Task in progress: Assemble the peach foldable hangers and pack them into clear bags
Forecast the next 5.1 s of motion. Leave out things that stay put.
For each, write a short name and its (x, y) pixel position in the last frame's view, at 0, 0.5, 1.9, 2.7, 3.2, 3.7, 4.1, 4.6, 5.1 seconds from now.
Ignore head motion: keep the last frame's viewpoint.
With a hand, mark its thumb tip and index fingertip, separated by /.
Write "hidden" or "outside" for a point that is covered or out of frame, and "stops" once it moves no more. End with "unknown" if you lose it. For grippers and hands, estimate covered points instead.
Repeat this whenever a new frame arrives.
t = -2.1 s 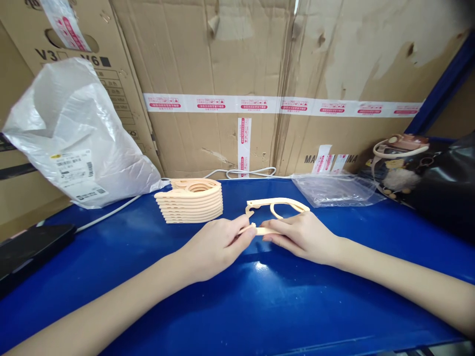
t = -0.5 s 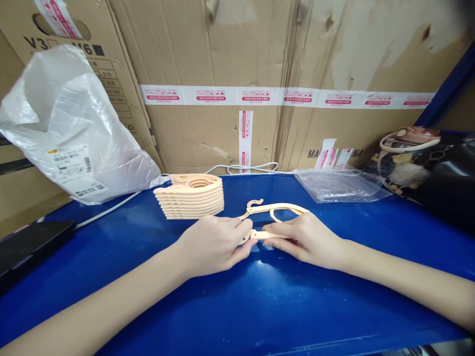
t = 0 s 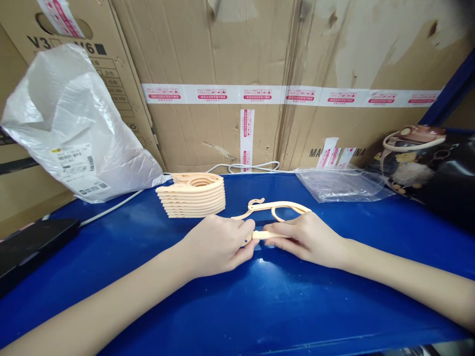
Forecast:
peach foldable hanger: (286, 219) (272, 212) (278, 232) (280, 236) (282, 260) (271, 260) (247, 236) (243, 227) (242, 227)
small peach hanger hook: (249, 210) (249, 210) (249, 210) (249, 210) (249, 210) (262, 205) (301, 194) (280, 200) (276, 210)
left hand: (254, 239)/(242, 245) (256, 238)/(241, 244) (258, 239)/(258, 238) (260, 248)/(275, 243) (243, 243)/(267, 253) (262, 245)/(254, 226) (242, 221)/(245, 226) (233, 216)/(240, 218) (243, 223)/(251, 217)
right hand: (269, 243)/(263, 240) (280, 209)/(277, 211) (278, 214)/(275, 214) (277, 237)/(275, 241) (268, 212)/(260, 209) (276, 199)/(276, 201) (298, 173)/(292, 172) (272, 206)/(264, 194) (276, 213)/(277, 219)

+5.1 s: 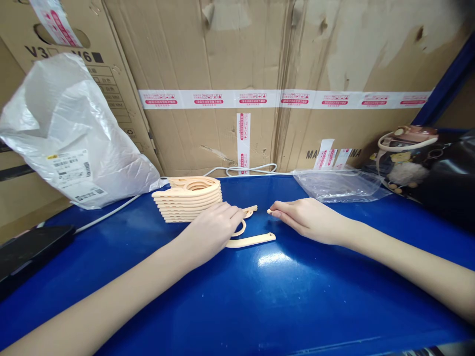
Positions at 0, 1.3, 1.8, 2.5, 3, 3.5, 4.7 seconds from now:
peach foldable hanger: (239, 229) (250, 223) (251, 222) (251, 221) (251, 222) (255, 226) (251, 242)
small peach hanger hook: (270, 212) (274, 222) (277, 225) (274, 223) (274, 224) (283, 231) (279, 248)
left hand: (240, 225)/(248, 219) (259, 230)/(255, 238) (259, 232)/(254, 238) (258, 230)/(253, 238) (258, 229)/(255, 236) (259, 232)/(255, 241) (252, 230)/(256, 222)
right hand: (272, 214)/(274, 220) (272, 229)/(282, 233) (271, 230)/(279, 232) (270, 229)/(282, 233) (271, 228)/(282, 234) (274, 239)/(281, 240) (285, 264)/(271, 262)

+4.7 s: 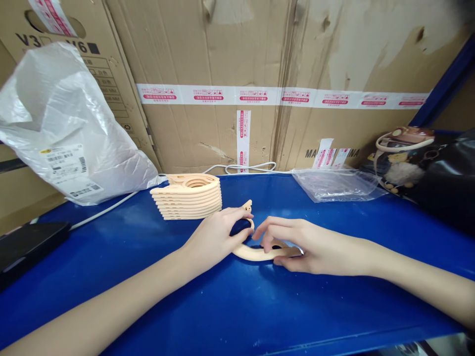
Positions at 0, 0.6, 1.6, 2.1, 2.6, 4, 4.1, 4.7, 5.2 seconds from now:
peach foldable hanger: (251, 239) (254, 237) (271, 241) (261, 216) (261, 214) (258, 215) (259, 216) (208, 164) (189, 178)
left hand: (251, 228)/(255, 220) (238, 225)/(256, 225) (261, 260)/(264, 224) (255, 238)/(254, 205) (258, 241)/(254, 201) (252, 237)/(253, 201) (250, 234)/(254, 200) (206, 184)/(203, 152) (181, 187)/(183, 167)
right hand: (284, 261)/(270, 259) (277, 222)/(267, 226) (271, 218)/(265, 211) (274, 204)/(279, 216) (275, 203)/(279, 216) (274, 207)/(276, 219) (274, 208)/(275, 219) (269, 228)/(258, 210) (268, 235)/(257, 212)

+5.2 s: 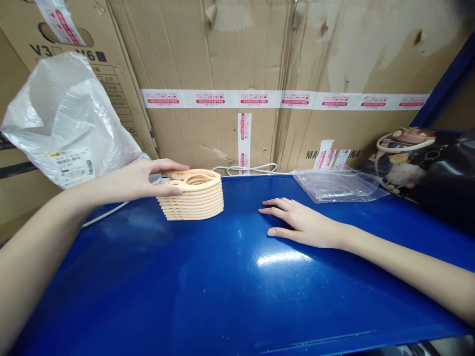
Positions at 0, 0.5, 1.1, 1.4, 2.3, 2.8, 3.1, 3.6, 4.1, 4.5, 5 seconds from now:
clear plastic bag: (339, 186) (339, 186) (339, 186) (339, 186) (339, 186) (339, 186) (339, 186) (339, 186) (339, 186) (333, 185) (302, 202)
left hand: (184, 188)/(186, 169) (183, 190)/(188, 172) (175, 167)/(181, 160) (177, 179)/(179, 173) (166, 187)/(163, 178) (166, 194)/(164, 191) (167, 194)/(164, 184) (234, 211)/(235, 199) (245, 233)/(249, 219) unknown
right hand: (269, 235)/(258, 213) (269, 235)/(258, 212) (269, 235)/(258, 213) (269, 235)/(258, 213) (269, 235)/(258, 212) (269, 235)/(258, 212) (269, 235)/(258, 212) (269, 234)/(259, 211) (296, 203)/(293, 188) (328, 195)/(319, 187) (285, 223)/(279, 211)

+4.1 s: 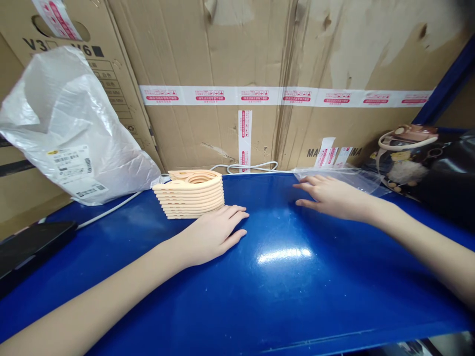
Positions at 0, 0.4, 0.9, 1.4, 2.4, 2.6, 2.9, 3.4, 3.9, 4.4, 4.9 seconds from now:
clear plastic bag: (341, 181) (334, 183) (306, 201) (302, 232) (303, 246) (303, 244) (301, 248) (294, 252) (291, 253) (287, 251) (283, 252)
right hand: (297, 201)/(294, 186) (329, 192)/(320, 185) (287, 221)/(281, 210) (282, 273)/(270, 260) (299, 197)/(302, 202) (313, 209)/(322, 217) (297, 229)/(313, 250) (276, 274)/(246, 229) (271, 282)/(242, 235) (258, 273)/(231, 233) (315, 277)/(282, 233)

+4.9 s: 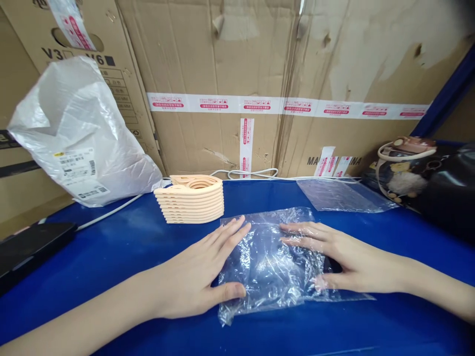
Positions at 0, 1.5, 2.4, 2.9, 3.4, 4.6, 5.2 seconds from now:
peach foldable hanger: (191, 183) (261, 203) (268, 220) (319, 205) hidden (258, 227) (256, 224)
clear plastic bag: (282, 262) (289, 254) stops
left hand: (245, 289)/(250, 225) (254, 226)/(261, 179) (264, 253)/(261, 197) (271, 254)/(255, 191) (268, 265)/(257, 217) (259, 256)/(253, 249) (259, 254)/(253, 248)
right hand: (315, 288)/(281, 241) (293, 196)/(296, 211) (284, 232)/(276, 203) (323, 224)/(305, 188) unknown

